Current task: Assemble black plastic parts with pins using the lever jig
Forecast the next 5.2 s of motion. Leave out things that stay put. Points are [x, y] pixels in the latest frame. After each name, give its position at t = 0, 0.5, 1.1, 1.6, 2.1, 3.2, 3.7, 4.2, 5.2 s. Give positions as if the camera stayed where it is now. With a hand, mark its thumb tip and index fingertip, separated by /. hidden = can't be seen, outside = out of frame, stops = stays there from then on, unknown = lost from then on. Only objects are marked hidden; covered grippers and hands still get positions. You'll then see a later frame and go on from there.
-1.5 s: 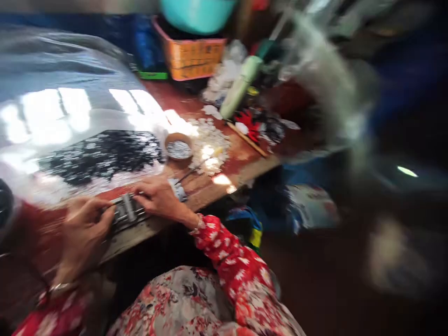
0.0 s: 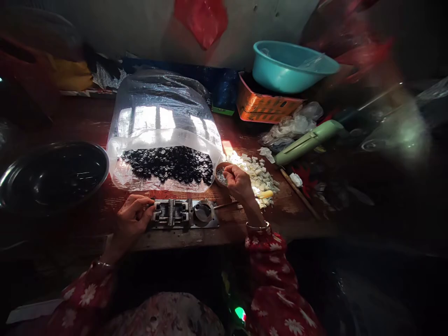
jig lever with yellow handle: [238, 202] [238, 202] [238, 202] [247, 200] [235, 239] [227, 253] [227, 255] [222, 256] [202, 267]
left hand: [154, 205]/[154, 203] [153, 206]/[154, 203] [153, 207]/[154, 204] [156, 212]/[157, 208] [162, 221]/[159, 200] [162, 219]/[162, 200] [159, 213]/[163, 204] [162, 218]/[163, 202] [166, 221]/[162, 200]
right hand: [224, 172]/[222, 174] [176, 203]/[172, 206] [173, 212]/[172, 214] [213, 198]/[210, 195] [242, 249]/[235, 240] [232, 261]/[225, 268] [230, 262]/[224, 272] [226, 268]/[218, 272] [199, 274]/[192, 285]

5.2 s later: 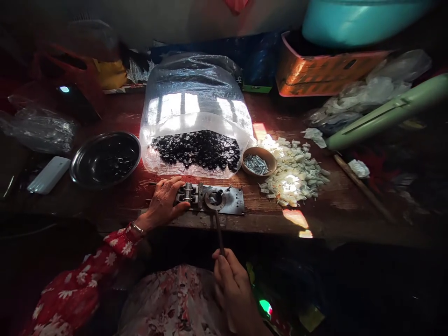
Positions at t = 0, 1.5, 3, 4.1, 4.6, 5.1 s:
jig lever with yellow handle: [221, 246] [279, 187] [271, 184] stops
black plastic parts with pins: [188, 194] [115, 167] hidden hidden hidden hidden
left hand: [188, 203]/[185, 183] [128, 164]/[125, 164] [183, 195]/[186, 194] [183, 164]/[183, 162] [182, 175]/[184, 175] [182, 189]/[188, 188]
right hand: [219, 252]/[212, 262] [250, 194]/[243, 191] [207, 200]/[203, 199] [206, 170]/[203, 170] [208, 179]/[207, 179] [203, 189]/[204, 191]

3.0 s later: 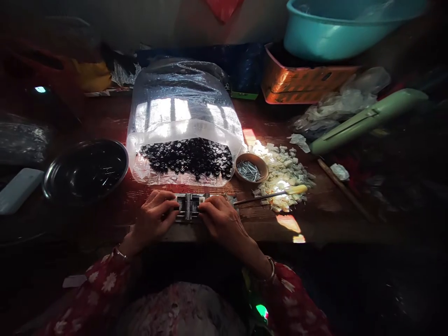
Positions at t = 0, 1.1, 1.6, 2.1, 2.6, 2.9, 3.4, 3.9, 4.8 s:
left hand: [176, 209]/[180, 207] [175, 173]/[174, 170] [174, 185]/[177, 185] [175, 201]/[182, 200] [176, 202]/[180, 200] stops
right hand: [202, 212]/[198, 211] [199, 179]/[196, 178] [202, 189]/[201, 189] [197, 200]/[198, 202] [198, 199]/[196, 200] [224, 183]/[219, 185] [252, 168]/[248, 171] [253, 166]/[248, 168] [247, 167]/[245, 170]

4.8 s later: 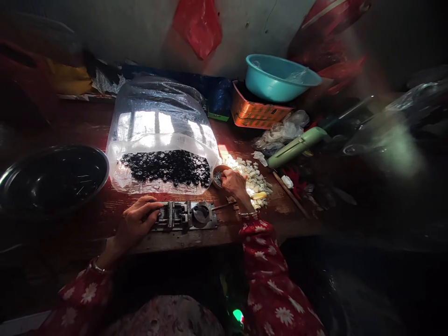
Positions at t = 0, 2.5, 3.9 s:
black plastic parts with pins: [167, 216] [166, 228] [169, 217]
left hand: [157, 210]/[162, 206] [154, 226]/[162, 226] [165, 220]/[171, 220]
right hand: [223, 178]/[221, 181] [176, 253]/[173, 245] [185, 259]/[180, 261]

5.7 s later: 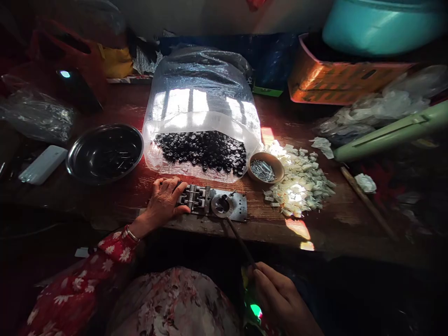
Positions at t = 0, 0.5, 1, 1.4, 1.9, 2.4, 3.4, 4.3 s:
jig lever with yellow handle: [249, 257] [235, 260] [238, 257] [241, 256] [274, 213] [281, 199] stops
black plastic parts with pins: [191, 198] [191, 198] [191, 198] [188, 198] [189, 198] [117, 165] hidden hidden
left hand: [191, 212]/[187, 184] [191, 211]/[187, 184] [192, 210]/[187, 185] [183, 202]/[190, 196] [190, 200]/[190, 203] [127, 163]/[125, 161] [189, 158]/[191, 155] [186, 199]/[185, 200]
right hand: [251, 268]/[253, 288] [235, 272]/[228, 286] unknown

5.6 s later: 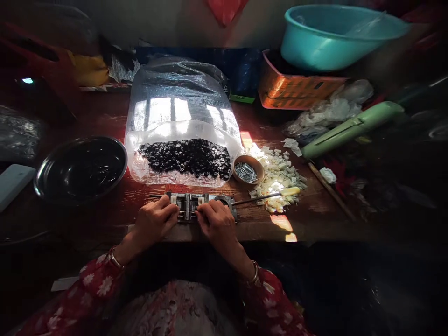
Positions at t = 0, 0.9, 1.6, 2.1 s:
left hand: [176, 211]/[176, 213] [180, 174]/[180, 172] [175, 203]/[181, 204] [176, 200]/[179, 201]
right hand: [199, 211]/[199, 214] [199, 177]/[196, 178] [200, 202]/[198, 203] [198, 200]/[197, 202]

